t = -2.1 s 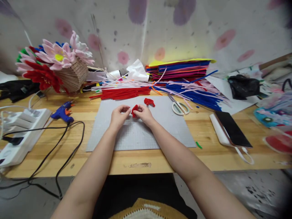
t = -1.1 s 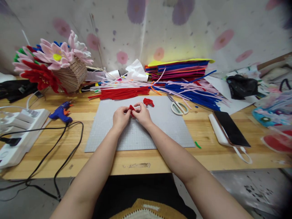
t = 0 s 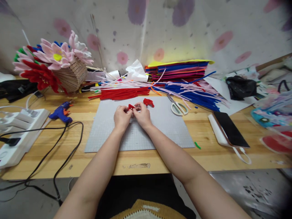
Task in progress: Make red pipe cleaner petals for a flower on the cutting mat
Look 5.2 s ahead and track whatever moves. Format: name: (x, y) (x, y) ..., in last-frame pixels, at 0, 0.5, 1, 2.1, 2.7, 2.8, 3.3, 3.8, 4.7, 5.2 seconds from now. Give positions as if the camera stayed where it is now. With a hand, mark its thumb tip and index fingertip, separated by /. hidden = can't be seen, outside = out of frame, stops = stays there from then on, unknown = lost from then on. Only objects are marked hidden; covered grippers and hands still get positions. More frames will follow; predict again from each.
red pipe cleaner petal: (131, 108) (131, 108) (131, 107) (126, 109) (128, 109) (127, 109) (129, 110) (128, 111) (135, 111) (137, 110)
right hand: (113, 108)/(114, 105) (112, 109)/(112, 105) (112, 109)/(111, 105) (108, 114)/(106, 116) (109, 110)/(110, 113) (109, 108)/(111, 113) (109, 114)/(109, 117) (107, 114)/(106, 117) (116, 107)/(115, 111) (111, 108)/(113, 110)

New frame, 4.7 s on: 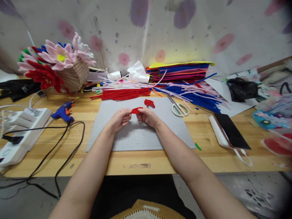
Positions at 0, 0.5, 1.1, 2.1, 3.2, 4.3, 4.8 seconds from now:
red pipe cleaner petal: (136, 111) (138, 111) (133, 110) (128, 111) (127, 109) (127, 110) (163, 95)
left hand: (112, 109)/(109, 114) (114, 107)/(111, 112) (111, 103)/(111, 110) (112, 108)/(113, 110) (111, 108)/(112, 108) (109, 105)/(107, 109) (102, 104)/(102, 102)
right hand: (118, 108)/(116, 112) (112, 109)/(114, 111) (111, 107)/(112, 109) (107, 117)/(107, 121) (106, 115)/(105, 119) (109, 115)/(106, 118) (143, 100)/(140, 98)

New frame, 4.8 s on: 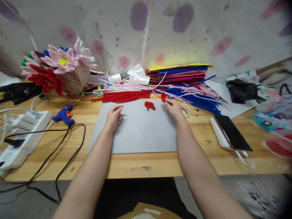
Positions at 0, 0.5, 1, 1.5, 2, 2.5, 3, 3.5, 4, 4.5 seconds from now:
red pipe cleaner petal: (163, 97) (158, 105) stops
small bunch of red pipe cleaners: hidden hidden (133, 101) (133, 114) (134, 119) stops
red pipe cleaner: hidden hidden hidden hidden (132, 113) (132, 105) (122, 102) (137, 108) (136, 103) (138, 102)
left hand: (102, 106)/(102, 105) (102, 104)/(101, 101) (102, 105)/(104, 102) (101, 110)/(101, 105) (105, 113)/(106, 114) (107, 109)/(109, 107) (102, 107)/(105, 109) (112, 113)/(112, 112) (113, 109)/(114, 112) (114, 112)/(112, 112)
right hand: (143, 101)/(140, 99) (136, 107)/(137, 107) (126, 103)/(126, 111) (123, 108)/(121, 103) (118, 111)/(117, 111) (116, 111)/(114, 112) (115, 112)/(116, 112) (120, 108)/(119, 107) (121, 104)/(118, 111) (119, 107)/(121, 108)

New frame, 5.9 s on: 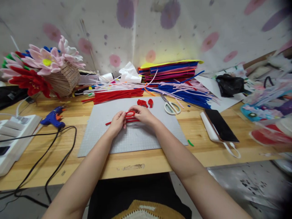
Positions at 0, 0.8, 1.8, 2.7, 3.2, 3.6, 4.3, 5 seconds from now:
red pipe cleaner: (130, 112) (126, 111) (128, 113) (135, 116) (130, 110) (124, 108) (127, 105) (127, 108)
left hand: (107, 111)/(107, 115) (102, 110)/(101, 111) (104, 111)/(105, 111) (105, 112)/(105, 111) (103, 117)/(104, 110) (103, 113)/(103, 112) (102, 110)/(103, 108) (106, 117)/(108, 118)
right hand: (110, 112)/(109, 111) (200, 119)/(197, 114) (201, 122)/(197, 114) (215, 128)/(207, 122) (215, 129)/(205, 126) (214, 124)/(207, 121) (108, 104)/(104, 114) (105, 113)/(107, 116)

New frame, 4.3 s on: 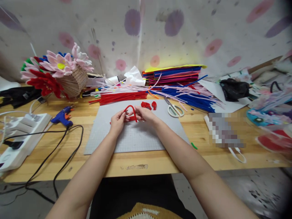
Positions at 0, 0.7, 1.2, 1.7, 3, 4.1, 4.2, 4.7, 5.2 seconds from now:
red pipe cleaner: (131, 106) (130, 110) (130, 112) (130, 112) (137, 115) (120, 107) (125, 106) stops
red pipe cleaner: hidden hidden hidden hidden hidden hidden hidden (133, 116) (132, 107)
left hand: (106, 111)/(108, 110) (110, 118)/(112, 119) (112, 120)/(114, 122) (113, 120)/(114, 122) (117, 122)/(117, 122) (99, 110)/(97, 107) (99, 111)/(93, 103) (107, 118)/(107, 117) (106, 111)/(108, 111)
right hand: (113, 105)/(108, 114) (109, 114)/(111, 116) (108, 116)/(112, 117) (110, 114)/(109, 115) (117, 107)/(115, 109) (119, 107)/(119, 107) (118, 112)/(118, 112) (121, 114)/(117, 109) (117, 107)/(117, 107)

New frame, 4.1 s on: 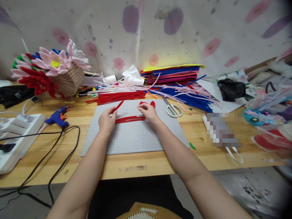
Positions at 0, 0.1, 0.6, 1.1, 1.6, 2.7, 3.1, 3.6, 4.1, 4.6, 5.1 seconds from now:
red pipe cleaner: hidden hidden (131, 117) (131, 108) (128, 111) (133, 116) (134, 117) (133, 118) (134, 116) (129, 111) (129, 112)
left hand: (98, 110)/(95, 107) (97, 111)/(91, 103) (106, 118)/(106, 117) (104, 111)/(106, 111) (112, 115)/(113, 115) (114, 122)/(115, 123) (115, 122)/(116, 121) (116, 124)/(116, 123) (118, 121)/(116, 121) (114, 116)/(113, 117) (114, 116)/(113, 118)
right hand: (117, 107)/(117, 107) (117, 112)/(117, 112) (120, 114)/(115, 109) (116, 107)/(115, 107) (110, 112)/(111, 112) (114, 108)/(109, 108) (111, 108)/(110, 109) (112, 108)/(110, 111) (110, 105)/(111, 109) (107, 101)/(106, 104) (109, 105)/(106, 104)

